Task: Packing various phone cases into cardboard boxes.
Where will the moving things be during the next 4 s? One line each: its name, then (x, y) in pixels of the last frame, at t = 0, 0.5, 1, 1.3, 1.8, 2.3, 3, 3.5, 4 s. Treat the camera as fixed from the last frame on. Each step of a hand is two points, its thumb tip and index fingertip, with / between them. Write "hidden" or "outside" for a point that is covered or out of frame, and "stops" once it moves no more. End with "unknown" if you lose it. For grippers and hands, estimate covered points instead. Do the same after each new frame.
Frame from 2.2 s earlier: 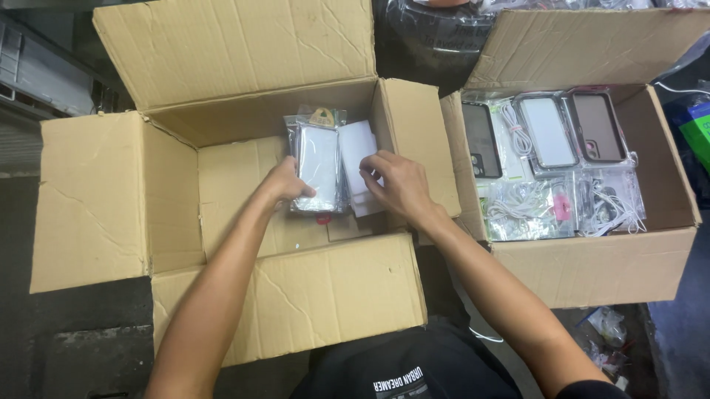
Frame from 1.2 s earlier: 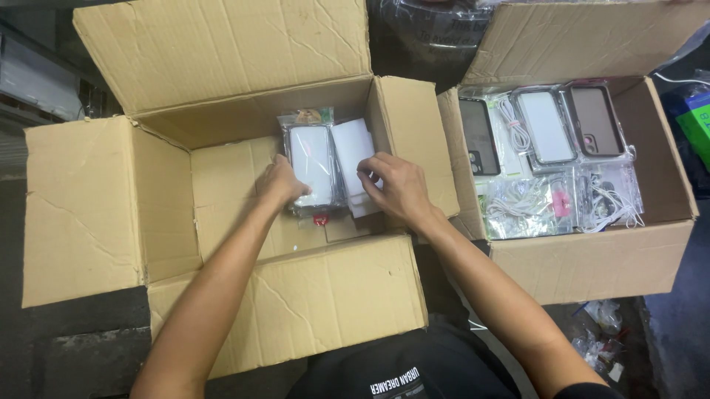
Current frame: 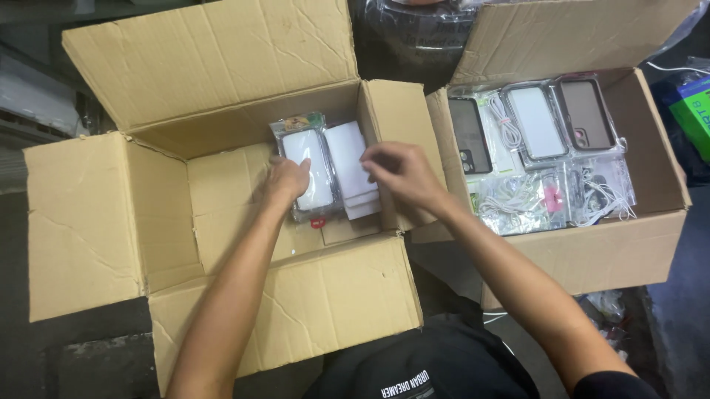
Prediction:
black-rimmed translucent phone case: (469, 136) (469, 136) (485, 124) (494, 125) (503, 121) (491, 128) (490, 167) (419, 199) (362, 196)
clear plastic bag with barcode label: hidden hidden hidden hidden (490, 125) (479, 130) (466, 159) (406, 189) (365, 201)
left hand: (307, 159)/(277, 161) (388, 157)/(386, 145) (448, 180)/(448, 172) (453, 182)/(453, 176) (468, 186)/(460, 170) (472, 167)/(454, 155) (466, 199)/(459, 180) (385, 198)/(377, 171) (343, 185)/(335, 140)
right hand: (366, 166)/(362, 163) (473, 142)/(476, 136) (480, 172)/(477, 161) (490, 166)/(487, 159) (503, 158)/(506, 153) (493, 169)/(493, 163) (476, 195)/(477, 184) (425, 200)/(427, 133) (376, 195)/(368, 172)

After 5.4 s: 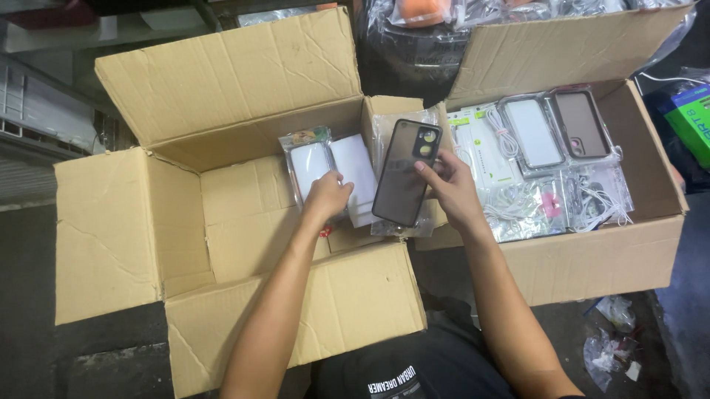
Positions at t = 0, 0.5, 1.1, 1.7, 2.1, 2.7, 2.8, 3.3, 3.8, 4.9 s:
black-rimmed translucent phone case: (406, 173) (409, 175) (409, 173) (385, 176) (371, 180) (375, 175) (373, 173) (368, 183) (365, 185) (322, 167)
clear plastic bag with barcode label: (404, 177) (407, 177) (406, 176) (372, 178) (365, 181) (369, 176) (368, 176) (359, 185) (359, 185) (440, 175)
white insert card: (353, 168) (357, 162) (331, 146) (362, 177) (369, 182) (375, 176) (373, 174) (368, 184) (365, 187) (322, 167)
left hand: (351, 184)/(340, 178) (357, 180)/(341, 160) (325, 170)/(318, 158) (345, 206)/(338, 171) (349, 209)/(345, 182) (355, 203)/(340, 178) (352, 200)/(340, 180) (323, 179)/(313, 163) (334, 173)/(333, 168) (316, 169)/(311, 163)
right hand: (419, 165)/(418, 154) (422, 167)/(420, 159) (425, 162)/(420, 156) (398, 167)/(386, 160) (390, 172)/(379, 167) (396, 167)/(385, 162) (394, 167)/(384, 162) (380, 184)/(375, 165) (385, 180)/(382, 165) (461, 165)/(464, 155)

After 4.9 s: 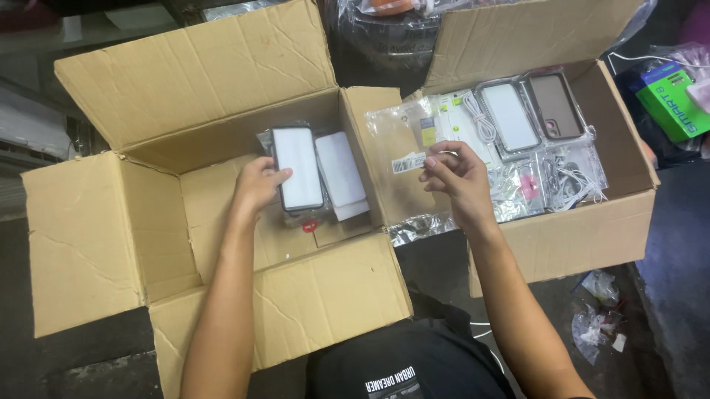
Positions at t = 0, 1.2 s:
black-rimmed translucent phone case: (297, 168) (335, 174)
clear plastic bag with barcode label: (410, 172) (391, 202)
white insert card: (297, 168) (335, 175)
left hand: (291, 171)/(286, 165) (343, 186)/(332, 178)
right hand: (430, 161)/(433, 151) (393, 172)/(395, 171)

